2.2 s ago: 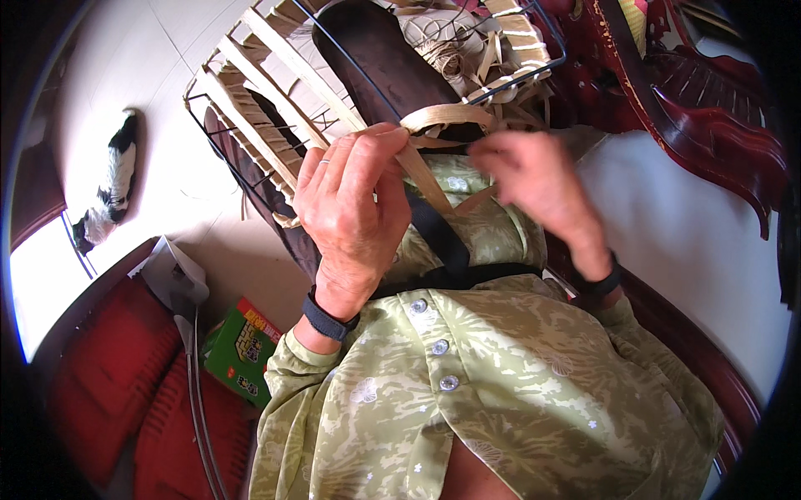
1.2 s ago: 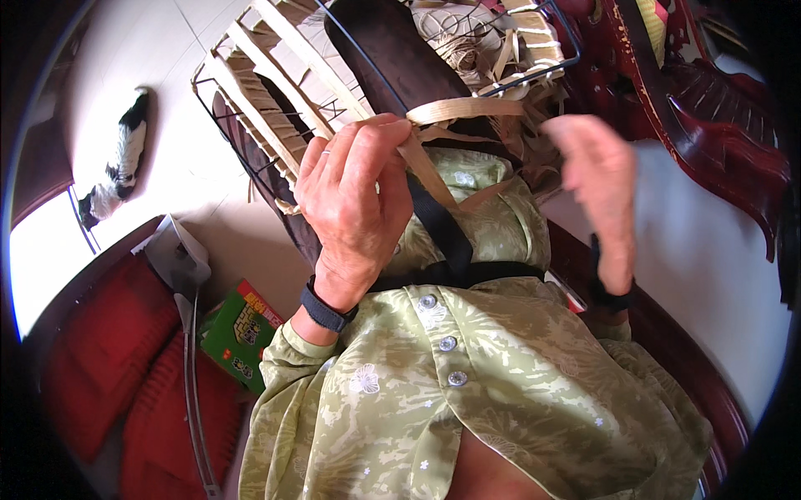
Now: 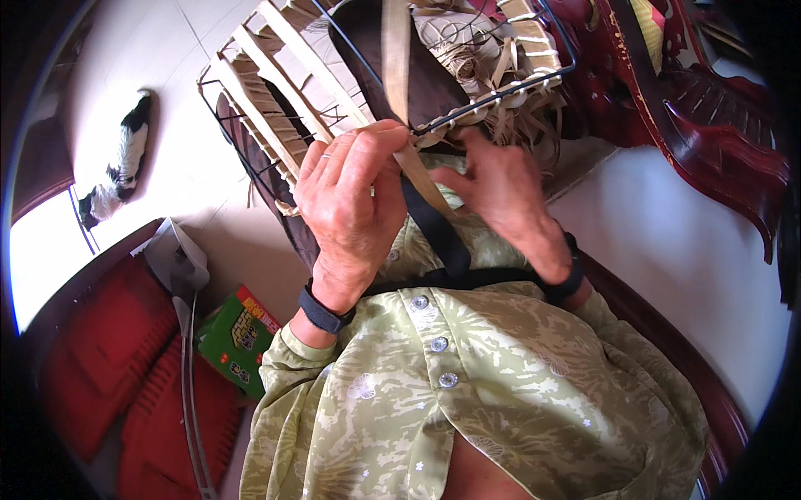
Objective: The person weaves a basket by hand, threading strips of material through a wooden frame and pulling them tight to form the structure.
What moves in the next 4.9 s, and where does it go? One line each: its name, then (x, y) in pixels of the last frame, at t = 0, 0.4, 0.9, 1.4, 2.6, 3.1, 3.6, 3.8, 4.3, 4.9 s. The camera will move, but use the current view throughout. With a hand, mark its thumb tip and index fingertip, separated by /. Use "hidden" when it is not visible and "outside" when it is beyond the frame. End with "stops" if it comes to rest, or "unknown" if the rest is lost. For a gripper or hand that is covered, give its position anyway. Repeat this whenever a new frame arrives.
partly woven wire basket frame: (382, 69) (374, 65) (363, 62) (357, 61) (374, 69) (374, 67) (376, 68) (375, 69) (373, 68) (379, 76)
long flat tan weaving strip: (397, 69) (530, 136) (432, 144) (379, 114) (415, 121) (407, 118) (432, 114) (438, 119) (433, 177) (451, 214)
left hand: (372, 155)/(395, 137) (384, 147)/(397, 135) (391, 138)/(390, 133) (409, 153)/(386, 130) (399, 157)/(402, 150) (395, 161)/(400, 144) (392, 161)/(399, 143) (394, 160)/(399, 144) (397, 173)/(403, 151) (411, 169)/(418, 155)
right hand: (444, 161)/(457, 142) (654, 136)/(656, 140) (447, 166)/(428, 120) (348, 74)/(344, 65) (430, 171)/(422, 144) (417, 182)/(404, 147) (442, 158)/(448, 161) (437, 182)/(456, 169) (436, 227)/(452, 226) (472, 219)/(455, 229)

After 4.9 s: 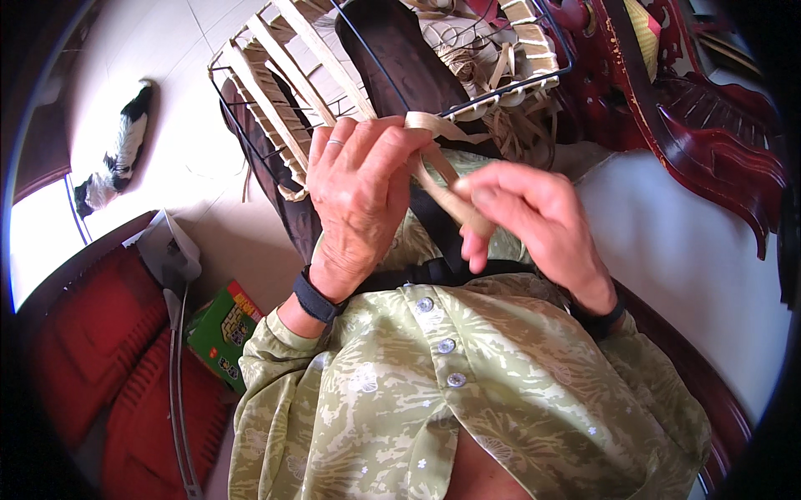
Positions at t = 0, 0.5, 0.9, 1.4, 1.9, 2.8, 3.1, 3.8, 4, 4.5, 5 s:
partly woven wire basket frame: (386, 62) (379, 63) (384, 64) (382, 54) (382, 53) (381, 55) (382, 51) (384, 47) (392, 57) (393, 56) (373, 45)
long flat tan weaving strip: (451, 194) (461, 146) (523, 159) (443, 116) (444, 111) (456, 114) (494, 144) (448, 120) (444, 127) (549, 90) (499, 52)
left hand: (411, 153)/(419, 138) (399, 152)/(414, 136) (404, 147)/(420, 134) (412, 144)/(422, 134) (410, 150)/(422, 130) (398, 145)/(417, 126) (414, 146)/(431, 126) (404, 132)/(428, 115) (396, 133)/(419, 118) stops
right hand: (472, 195)/(454, 208) (496, 155)/(483, 175) (625, 174)/(622, 204) (458, 147)/(458, 127) (456, 142)/(463, 144) (472, 147)/(484, 152) (580, 166)/(585, 178) (465, 148)/(469, 133) (466, 149)/(471, 136) (676, 100)/(662, 96) (536, 76)/(535, 88)

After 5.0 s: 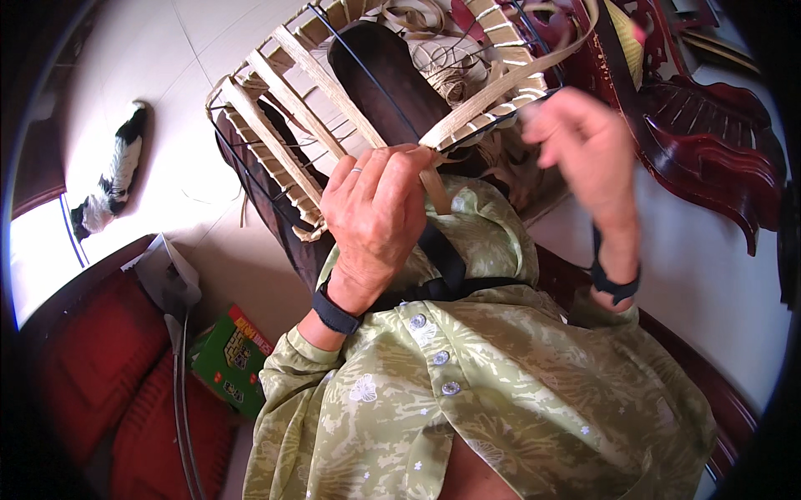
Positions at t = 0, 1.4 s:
long flat tan weaving strip: (494, 91) (549, 159)
right hand: (529, 112)/(528, 123) (605, 166)/(607, 169)

